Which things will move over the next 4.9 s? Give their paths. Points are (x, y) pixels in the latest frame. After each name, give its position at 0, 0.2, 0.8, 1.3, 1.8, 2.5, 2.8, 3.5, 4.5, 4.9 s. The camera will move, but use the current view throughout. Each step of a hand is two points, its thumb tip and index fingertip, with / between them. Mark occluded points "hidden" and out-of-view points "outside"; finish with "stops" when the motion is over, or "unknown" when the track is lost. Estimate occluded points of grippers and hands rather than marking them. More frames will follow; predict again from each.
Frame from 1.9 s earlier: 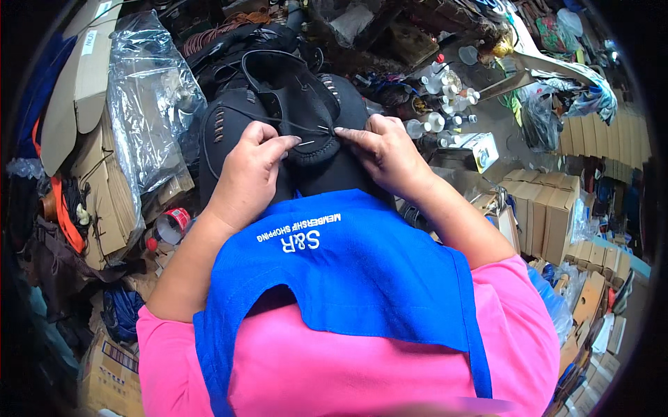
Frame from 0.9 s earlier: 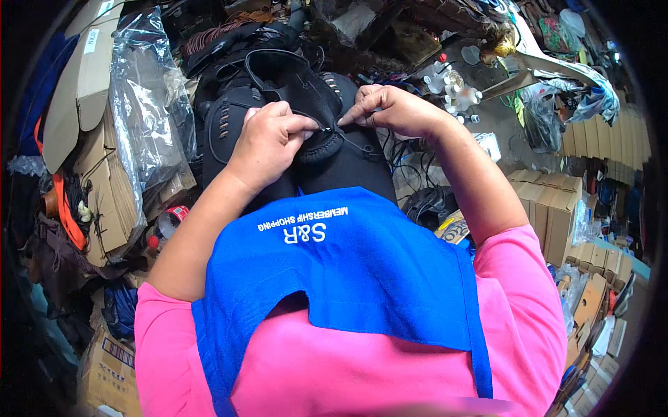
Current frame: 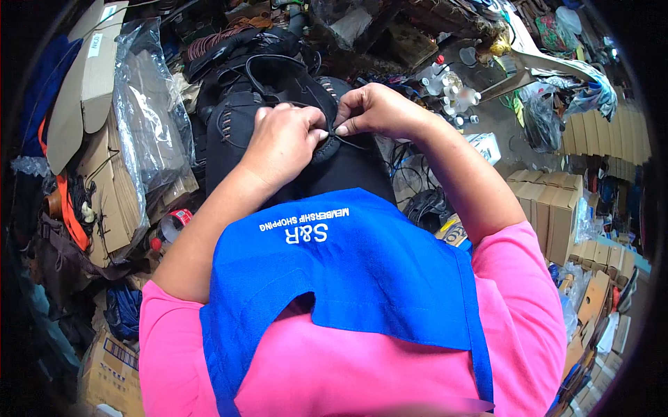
black stitching thread: (347, 143) (321, 125) (346, 137) (312, 109) (301, 124) (302, 128) (339, 121) (334, 132) stops
metal sewing needle: (317, 132) (314, 132) hidden hidden (210, 136) hidden hidden hidden hidden hidden
metal sewing needle: (342, 121) (346, 119) (357, 119) (370, 106) (381, 93) (357, 105) (348, 110) (340, 129) (339, 131) hidden
left hand: (319, 134)/(314, 126) (302, 135)/(300, 132) (314, 132)/(316, 126) (308, 135)/(307, 131) (197, 150)/(199, 144) (69, 169)/(75, 158) (302, 118)/(312, 97) (317, 135)/(326, 126) (317, 134)/(330, 126) (310, 139)/(332, 128)
right hand: (343, 132)/(343, 127) (358, 121)/(360, 121) (382, 119)/(385, 121) (361, 133)/(353, 124) (395, 88)/(394, 94) (457, 143)/(453, 135) (366, 112)/(358, 106) (357, 136)/(350, 126) (353, 134)/(346, 127) (357, 136)/(344, 132)

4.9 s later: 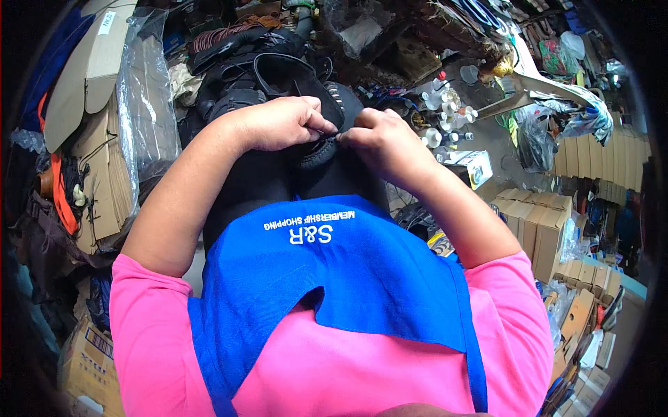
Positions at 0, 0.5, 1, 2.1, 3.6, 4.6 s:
left hand: (310, 143)/(332, 134) (313, 131)/(324, 118) (239, 184)/(238, 178) (182, 61)/(184, 92) (325, 135)/(325, 125) (332, 127)/(343, 122)
right hand: (357, 144)/(344, 139) (346, 140)/(334, 133) (466, 99)/(449, 107) (392, 162)/(395, 169) (344, 120)/(373, 116) (374, 143)/(362, 133)

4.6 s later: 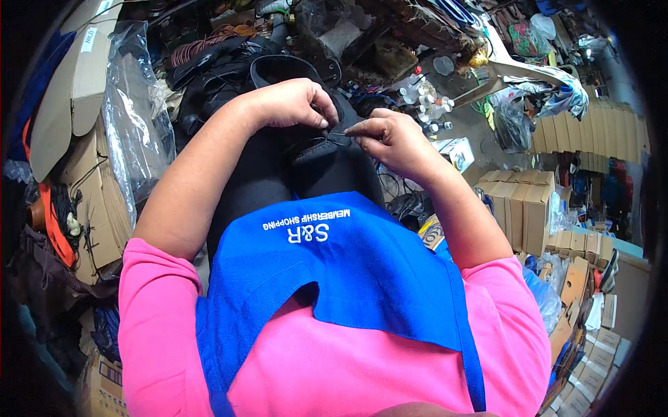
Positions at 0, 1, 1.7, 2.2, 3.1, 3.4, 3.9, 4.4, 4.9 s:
black stitching thread: (330, 141) (328, 140) (298, 133) (310, 138) (330, 143) (310, 130) (310, 129) (323, 142) (317, 128)
metal sewing needle: (338, 133) (341, 135) (324, 137) (323, 138) (322, 137) (315, 139) (316, 140) (315, 138) (305, 144)
metal sewing needle: hidden hidden hidden (312, 136) (316, 137) (334, 139) (335, 139) (330, 139) (340, 138)
left hand: (323, 130)/(332, 125) (315, 135)/(331, 127) (226, 117)/(239, 103) (283, 138)/(293, 130) (303, 137)/(311, 132) (292, 151)/(300, 139) (293, 147)/(303, 139) (312, 144)/(307, 136) (291, 147)/(292, 141)
right hand: (365, 142)/(352, 133) (356, 143)/(343, 133) (351, 155)/(333, 138) (353, 148)/(335, 139) (348, 146)/(331, 139) (345, 147)/(334, 133) (342, 149)/(331, 135) (334, 145)/(325, 134) (350, 140)/(351, 138)

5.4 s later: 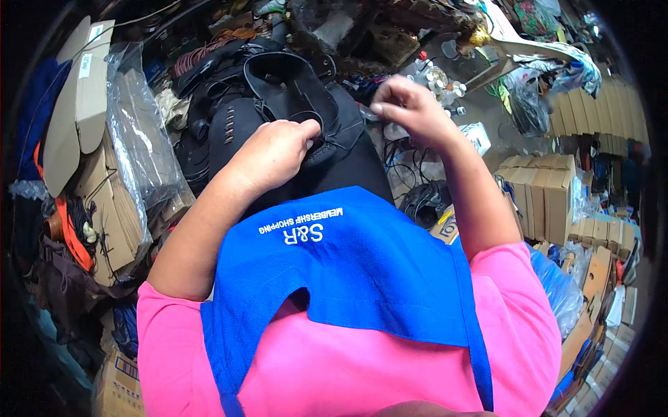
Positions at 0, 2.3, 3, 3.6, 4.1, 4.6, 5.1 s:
black stitching thread: (332, 140) (301, 138) (327, 135) (330, 140) (330, 144) hidden hidden
metal sewing needle: (366, 113) hidden (336, 122) (337, 138) (328, 133) (319, 127) (309, 121)
left hand: (306, 143)/(307, 137) (91, 167)/(98, 161) (319, 133)/(322, 118) (321, 139)/(326, 131) (313, 143)/(334, 133) (311, 143)/(331, 132) (312, 125)/(308, 100)
right hand: (375, 110)/(381, 108) (427, 136)/(430, 130) (356, 116)/(349, 113) (347, 144)/(343, 136) (352, 152)/(343, 142) (348, 141)/(340, 138) (335, 140)/(331, 132)

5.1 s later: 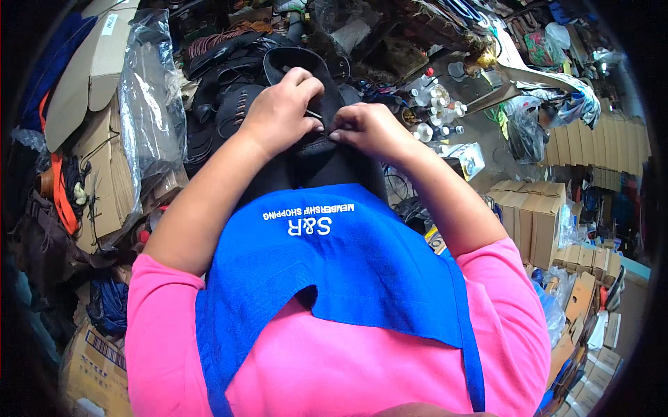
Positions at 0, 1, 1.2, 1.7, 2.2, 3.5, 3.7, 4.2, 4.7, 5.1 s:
left hand: (316, 118)/(316, 94) (218, 49)/(225, 78) (264, 100)/(257, 89) (320, 160)/(317, 142) (325, 158)/(315, 142) (324, 122)/(333, 114) (331, 121)/(338, 114) (325, 127)/(339, 116) (321, 129)/(339, 115) (316, 116)/(333, 99)
right hand: (336, 137)/(333, 129) (390, 163)/(381, 168) (425, 119)/(418, 109) (364, 147)/(373, 140) (343, 139)/(356, 134) (361, 138)/(352, 127) (367, 134)/(357, 125) (356, 133)/(350, 126) (362, 133)/(348, 128) (351, 135)/(344, 127)

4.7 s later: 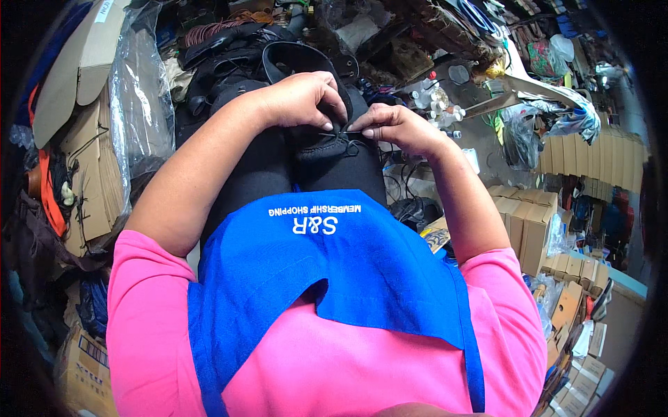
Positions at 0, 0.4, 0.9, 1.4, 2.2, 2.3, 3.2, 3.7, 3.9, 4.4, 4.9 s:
black stitching thread: (338, 139) (330, 137) (322, 131) (339, 141) (336, 139) (336, 139) (238, 115) (334, 136) (342, 141) (347, 142) (326, 130)
metal sewing needle: (343, 131) (335, 134) (331, 132) (334, 134) (329, 133) (329, 133) (322, 133) (318, 134) (315, 134) (305, 135) (296, 136)
metal sewing needle: hidden hidden (320, 128) (322, 134) (323, 132) (323, 132) (342, 128) (351, 126) (357, 125) hidden hidden
left hand: (322, 132)/(341, 118) (318, 118)/(337, 101) (289, 136)/(303, 127) (292, 135)/(307, 129) (301, 141)/(313, 137) (299, 140)/(311, 136) (316, 135)/(315, 126) (308, 135)/(306, 131) (313, 134)/(313, 128) (313, 135)/(316, 131) (264, 140)/(277, 133)
right hand: (364, 138)/(350, 132) (353, 140)/(346, 131) (362, 151)/(343, 136) (372, 140)/(344, 132) (357, 145)/(342, 132) (356, 146)/(341, 132) (340, 135)/(345, 132) (354, 145)/(355, 136) (362, 156)/(365, 150) (377, 120)/(379, 113) (374, 131)/(362, 126)

